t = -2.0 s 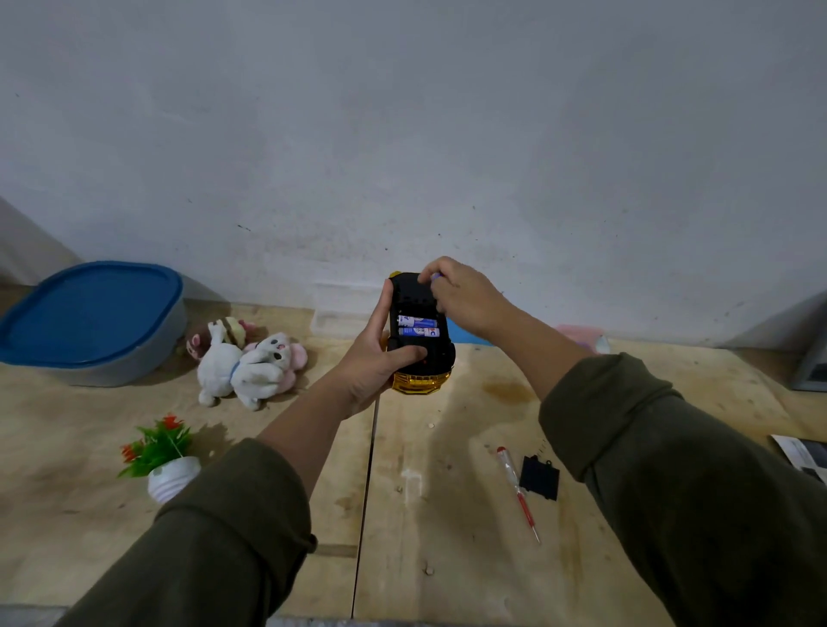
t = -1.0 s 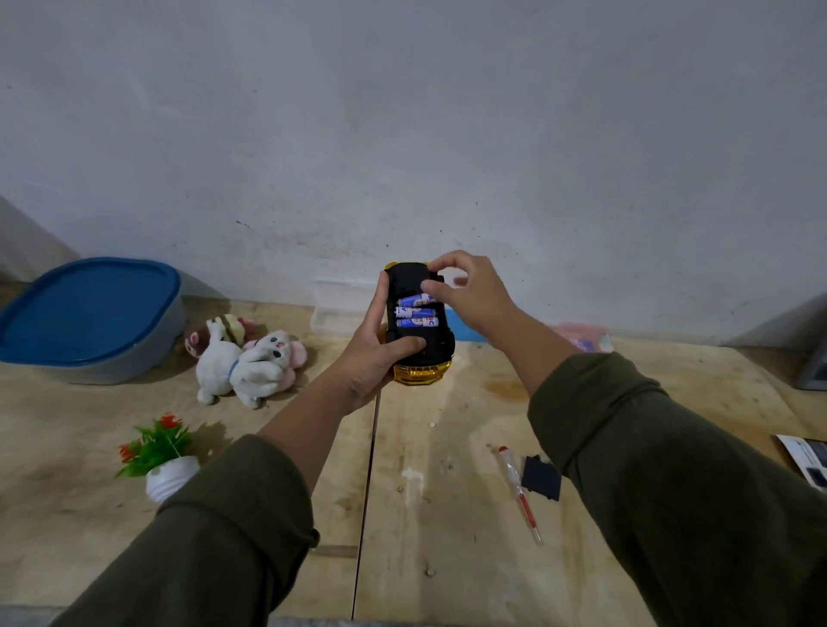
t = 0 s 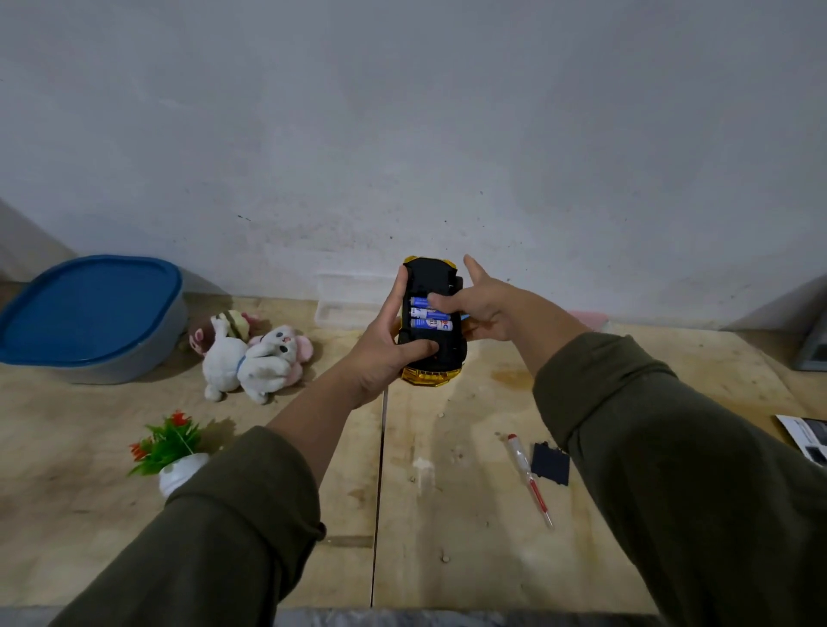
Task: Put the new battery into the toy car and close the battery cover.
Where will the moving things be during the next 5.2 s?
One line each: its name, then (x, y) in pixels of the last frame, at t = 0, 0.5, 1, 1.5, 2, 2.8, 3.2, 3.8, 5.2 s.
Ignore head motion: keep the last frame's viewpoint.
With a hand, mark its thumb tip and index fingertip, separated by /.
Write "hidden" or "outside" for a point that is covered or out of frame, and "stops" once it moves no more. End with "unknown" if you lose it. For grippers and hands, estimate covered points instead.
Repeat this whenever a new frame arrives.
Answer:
gold toy car: (432, 322) (484, 392) (502, 464) (501, 459) (516, 449) (507, 430) (490, 398) (510, 418) (449, 439)
blue AA battery: (425, 303) (481, 374) (500, 446) (500, 441) hidden hidden hidden hidden hidden
black battery cover: (550, 463) (550, 463) (553, 468) (561, 443) (528, 437) (516, 424) (500, 396) (522, 418) (453, 433)
red and clear screwdriver: (531, 480) (531, 480) (531, 480) (531, 480) (531, 480) (531, 480) (531, 480) (531, 480) (505, 369)
left hand: (443, 348)/(412, 268) (486, 421)/(461, 344) (509, 494)/(477, 417) (509, 487)/(475, 410) (526, 475)/(493, 391) (498, 419)/(481, 373) (486, 395)/(463, 348) (507, 413)/(482, 360) (447, 432)/(427, 381)
right hand: (426, 304)/(464, 262) (473, 383)/(512, 322) (557, 476)/(550, 425) (561, 436)/(557, 399) (516, 421)/(499, 402) (501, 412)/(490, 387) (497, 397)/(500, 349) (512, 394)/(512, 346) (510, 364)/(528, 334)

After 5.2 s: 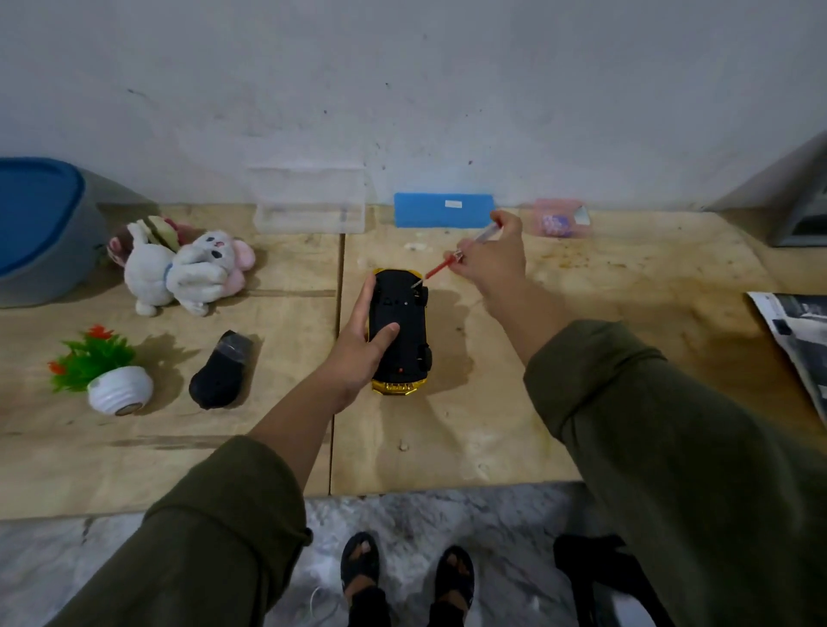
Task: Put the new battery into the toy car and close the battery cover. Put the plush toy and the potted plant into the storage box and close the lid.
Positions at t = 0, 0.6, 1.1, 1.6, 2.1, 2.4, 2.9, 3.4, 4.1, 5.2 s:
gold toy car: (399, 331) (381, 310) (378, 300) (387, 299) (386, 294) (380, 290) (374, 286) (379, 299) (404, 306) (397, 371)
black battery cover: (399, 322) (382, 300) (379, 289) (388, 289) (387, 283) (381, 278) (375, 275) (379, 286) hidden hidden
red and clear screwdriver: (459, 253) (436, 245) (401, 217) (393, 207) (381, 199) (376, 190) (368, 187) (382, 204) (476, 330) (488, 290)
left hand: (396, 323)/(372, 272) (381, 300)/(363, 248) (376, 290)/(357, 240) (384, 290)/(362, 239) (385, 284)/(362, 230) (380, 280)/(355, 228) (371, 277)/(348, 223) (379, 288)/(324, 232) (403, 309)/(373, 268) (366, 310)/(323, 271)
right hand: (465, 249)/(485, 214) (444, 239)/(461, 203) (410, 206)/(414, 167) (382, 179)/(391, 159) (381, 163)/(357, 144) (367, 157)/(360, 142) (364, 162)/(349, 145) (331, 220)/(359, 165) (395, 248)/(400, 215) (410, 287)/(410, 257)

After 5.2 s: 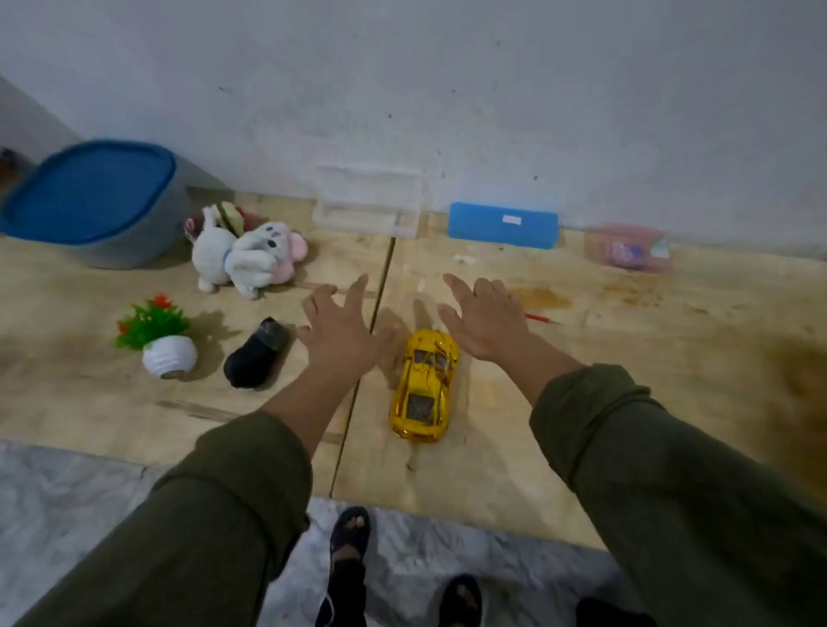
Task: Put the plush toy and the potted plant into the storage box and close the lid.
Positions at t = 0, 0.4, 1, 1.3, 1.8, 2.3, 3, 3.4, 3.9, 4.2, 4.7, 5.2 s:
red and clear screwdriver: (527, 315) (395, 215) (334, 213) hidden hidden hidden hidden hidden hidden hidden hidden hidden
clear hinged plastic case: (368, 203) (368, 203) (345, 196) (350, 206) stops
blue storage box lid: (89, 191) (89, 191) (89, 191) (89, 191) (89, 191) (89, 191) (67, 183) outside outside outside outside outside
left hand: (395, 317)/(360, 272) (296, 221)/(302, 151) (328, 214)/(332, 169) (337, 216)/(341, 193) (310, 210)/(309, 176) (106, 254)/(73, 184) (90, 249)/(77, 186) (2, 234)/(8, 178) outside outside/(10, 382) (48, 315)/(66, 266) (201, 280)/(232, 195)
right hand: (444, 301)/(451, 269) (327, 218)/(332, 194) (350, 197)/(367, 176) (354, 228)/(372, 212) (337, 204)/(354, 169) (135, 222)/(118, 180) (110, 225)/(110, 213) (49, 217)/(48, 198) (6, 402)/outside (56, 427)/(23, 415) (74, 282)/(98, 226) (223, 272)/(261, 210)

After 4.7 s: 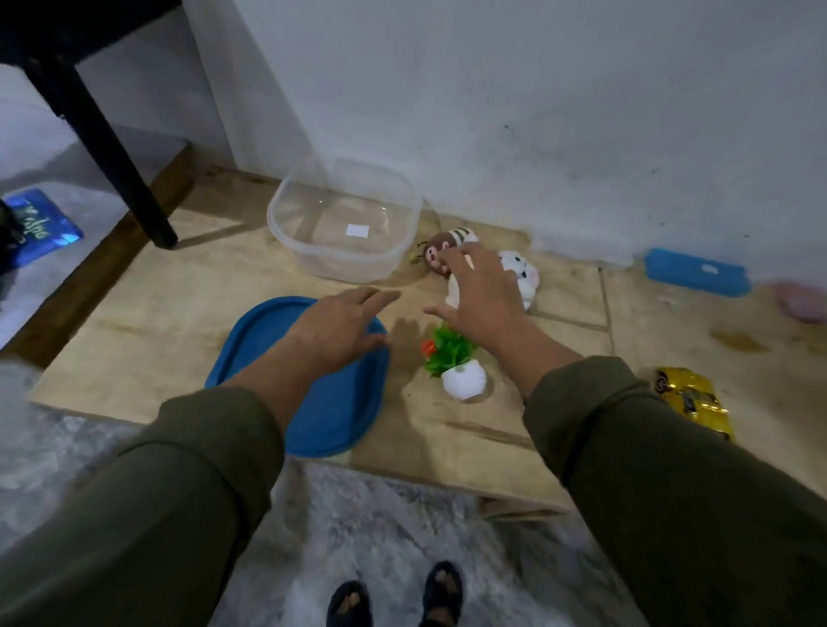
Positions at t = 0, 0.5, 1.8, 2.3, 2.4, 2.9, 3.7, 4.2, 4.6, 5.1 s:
white and brown plush toys: (487, 271) (479, 276) (354, 208) stops
small plant in white pot: (455, 363) (455, 363) (455, 363) (455, 363) (455, 363) (470, 356) (379, 209) (325, 226) (322, 232) (322, 232)
black and gray folded socks: (535, 383) (535, 383) (535, 383) (535, 383) (535, 383) (533, 366) (411, 209) (353, 229) (361, 228) (361, 228)
left hand: (392, 334)/(397, 286) (453, 302)/(479, 223) (360, 233)/(354, 173) (395, 225)/(383, 163) (427, 249)/(418, 190) (480, 408)/(493, 322) (387, 245)/(382, 177) (337, 235)/(331, 211) (311, 234)/(302, 197) (283, 353)/(255, 329)
right hand: (424, 304)/(443, 252) (478, 297)/(499, 240) (354, 233)/(366, 187) (415, 207)/(429, 159) (445, 237)/(460, 186) (488, 394)/(514, 339) (397, 246)/(410, 161) (344, 237)/(352, 207) (348, 234)/(364, 216) (347, 364)/(371, 332)

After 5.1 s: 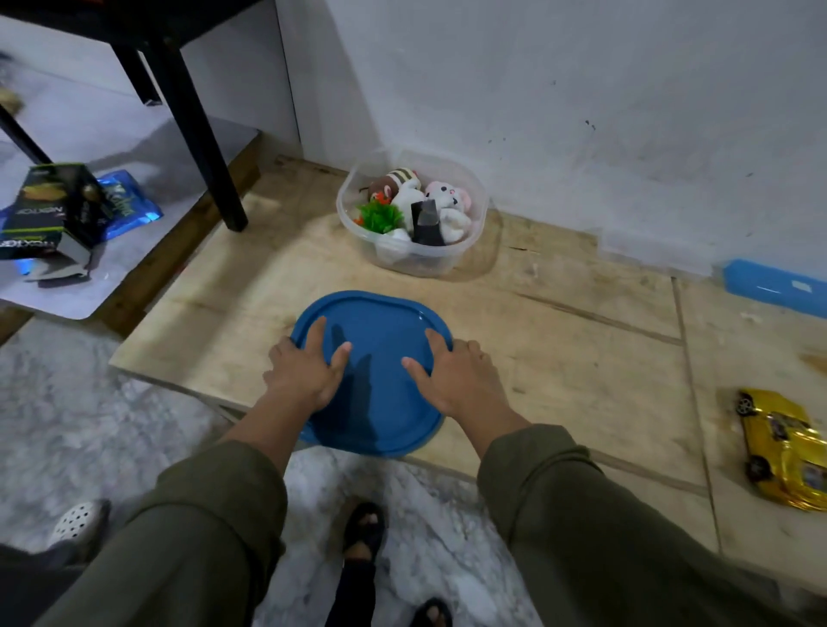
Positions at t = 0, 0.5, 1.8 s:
blue storage box lid: (371, 372) (395, 251) (413, 212)
left hand: (345, 341)/(318, 316) (347, 227)/(326, 212) (405, 184)/(415, 174)
right hand: (408, 357)/(431, 327) (435, 235)/(464, 210) (433, 189)/(446, 171)

